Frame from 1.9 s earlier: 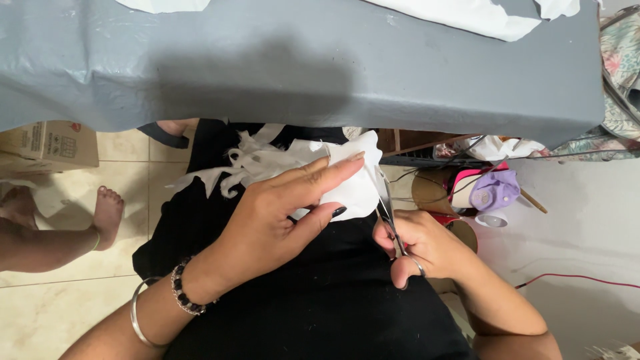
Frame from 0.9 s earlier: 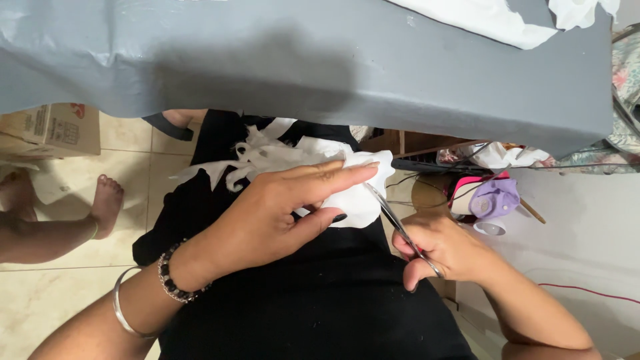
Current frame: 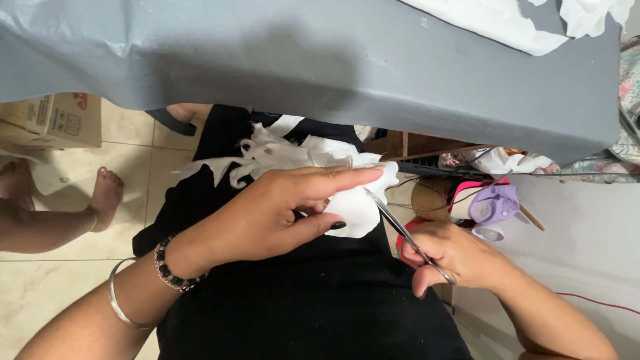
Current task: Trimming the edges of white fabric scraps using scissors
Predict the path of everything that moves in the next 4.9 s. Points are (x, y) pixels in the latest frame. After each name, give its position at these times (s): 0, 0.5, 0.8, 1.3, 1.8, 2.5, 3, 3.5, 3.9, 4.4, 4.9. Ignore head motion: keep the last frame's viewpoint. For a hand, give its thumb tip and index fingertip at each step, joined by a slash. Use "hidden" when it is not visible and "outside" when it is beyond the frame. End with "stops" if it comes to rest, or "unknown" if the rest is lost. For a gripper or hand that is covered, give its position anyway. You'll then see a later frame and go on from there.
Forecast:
metal scissors: (390, 217) (391, 221) (391, 221) (391, 222) (393, 226) (391, 227) (391, 228) (456, 206) (459, 176) (463, 195) (462, 197)
white fabric piece: (358, 200) (354, 206) (356, 213) (356, 216) (355, 220) (355, 224) (354, 223) (365, 185) (363, 184) (352, 162) (367, 150)
left hand: (339, 218)/(379, 171) (332, 224)/(379, 180) (334, 230)/(382, 185) (334, 230)/(382, 183) (339, 235)/(382, 190) (337, 239)/(382, 197) (334, 239)/(382, 196) (350, 208)/(363, 147) (358, 204)/(357, 143) (340, 158)/(323, 107) (359, 176)/(347, 120)
right hand: (410, 287)/(426, 260) (418, 293)/(429, 265) (425, 293)/(421, 262) (426, 293)/(425, 262) (418, 295)/(432, 262) (422, 296)/(425, 262) (420, 295)/(429, 261) (417, 251)/(417, 236) (382, 205)/(400, 191) (393, 223)/(406, 215) (416, 214)/(432, 195)

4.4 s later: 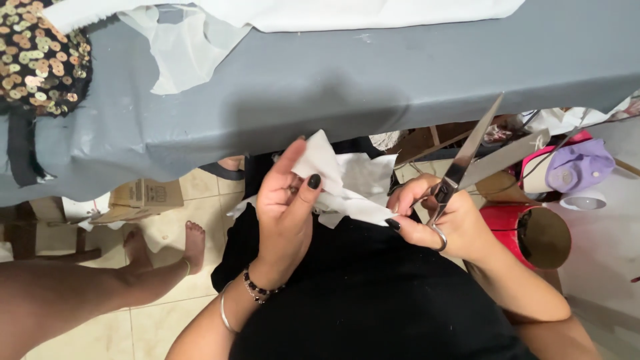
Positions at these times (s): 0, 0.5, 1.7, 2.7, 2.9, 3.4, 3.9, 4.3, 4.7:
metal scissors: (451, 181) (466, 180) (405, 192) (397, 197) (402, 194) stops
white fabric piece: (332, 178) (341, 164) (373, 144) (370, 155) (369, 157) (369, 158) (363, 158) stops
left hand: (315, 179)/(296, 139) (342, 188)/(314, 144) (383, 169)/(359, 120) (390, 185)/(353, 140) (380, 186)/(352, 149) (382, 187)/(351, 147) (377, 191)/(347, 153) (376, 193)/(343, 150) (364, 188)/(353, 146)
right hand: (389, 223)/(399, 212) (423, 207)/(435, 185) (413, 271)/(390, 227) (394, 270)/(385, 229) (406, 264)/(393, 233) (395, 261)/(394, 235) (399, 261)/(398, 236) stops

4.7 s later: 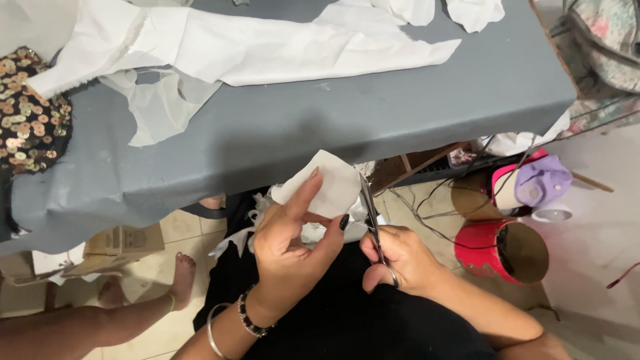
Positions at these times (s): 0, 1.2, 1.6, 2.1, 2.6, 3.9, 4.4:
metal scissors: (372, 218) (373, 225) (379, 227) (378, 225) (379, 225) (389, 234) (392, 237)
white fabric piece: (328, 186) (325, 191) (333, 205) (333, 201) (332, 200) (328, 214) (324, 214)
left hand: (332, 218)/(316, 181) (339, 214)/(320, 182) (344, 226)/(338, 201) (344, 226)/(333, 195) (341, 231)/(334, 194) (320, 243)/(337, 195) (328, 237)/(332, 203)
right hand: (371, 281)/(375, 258) (376, 294)/(371, 261) (382, 294)/(371, 257) (377, 291)/(374, 259) (380, 288)/(381, 260) (408, 300)/(415, 272) (418, 308)/(415, 272)

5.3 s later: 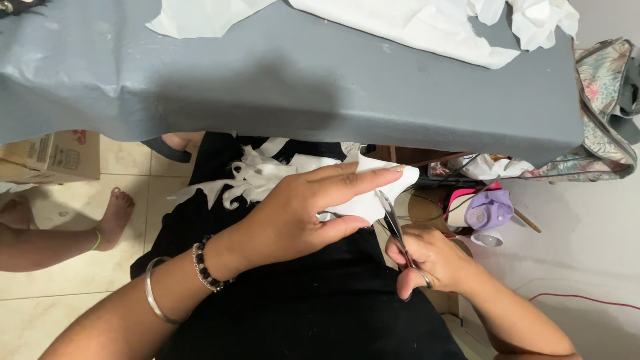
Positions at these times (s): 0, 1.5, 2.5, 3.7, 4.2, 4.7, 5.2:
metal scissors: (394, 225) (384, 233) (383, 233) (380, 235) (378, 229) (384, 233) (380, 221)
white fabric piece: (372, 192) (359, 204) (357, 206) (369, 179) (367, 169) (379, 172) (378, 171)
left hand: (362, 221)/(394, 174) (352, 238)/(390, 192) (346, 242)/(389, 193) (353, 192)/(378, 170) (354, 196)/(372, 154) (372, 202)/(383, 159) (374, 202)/(378, 155)
right hand: (407, 291)/(405, 261) (414, 303)/(408, 269) (401, 297)/(412, 269) (406, 302)/(416, 262) (392, 297)/(398, 264) (392, 290)/(390, 258) (368, 282)/(381, 255)

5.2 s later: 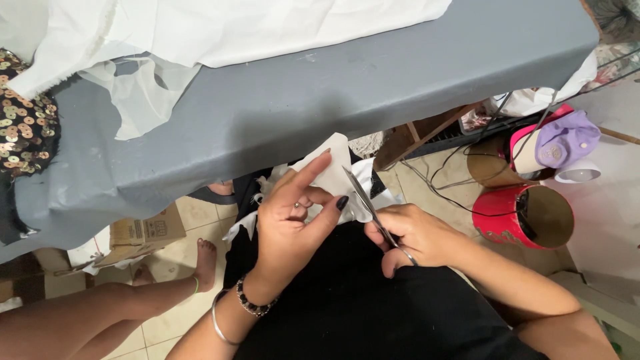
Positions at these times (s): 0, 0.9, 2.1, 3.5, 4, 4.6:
white fabric piece: (332, 170) (331, 168) (325, 168) (313, 164) (325, 175) (329, 174)
left hand: (340, 200)/(325, 157) (346, 197)/(320, 155) (342, 198)/(310, 166) (315, 197)/(302, 165) (328, 195)/(319, 170) (340, 199)/(325, 177)
right hand: (372, 272)/(384, 241) (362, 268)/(375, 232) (367, 263)/(376, 241) (376, 269)/(387, 243) (384, 269)/(377, 240) (382, 265)/(377, 240)

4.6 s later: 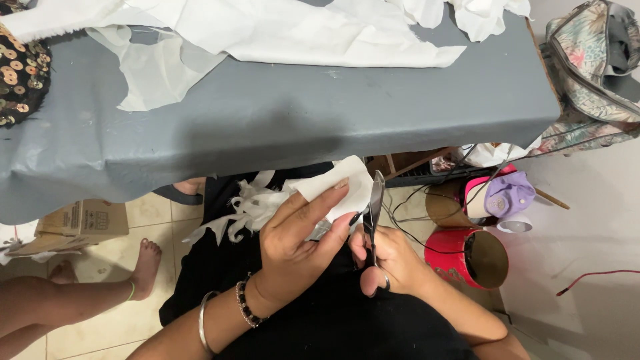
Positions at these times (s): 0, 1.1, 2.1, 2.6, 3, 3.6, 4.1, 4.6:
metal scissors: (372, 218) (373, 221) (378, 231) (376, 231) (375, 232) (376, 236) stops
white fabric piece: (342, 187) (335, 184) (330, 202) (329, 206) (322, 212) (317, 213) (321, 216) (326, 218)
left hand: (347, 213)/(340, 188) (337, 216)/(334, 180) (319, 232)/(341, 190) (316, 239)/(336, 190) (297, 240)/(330, 196) (292, 249)/(332, 203) (312, 238)/(335, 205) (321, 244)/(346, 207)
right hand: (376, 283)/(364, 259) (376, 286)/(377, 263) (398, 297)/(392, 269) (390, 297)/(388, 269) (391, 296)/(396, 270) (396, 299)/(403, 271) (403, 304)/(404, 272) (400, 299)/(400, 269)

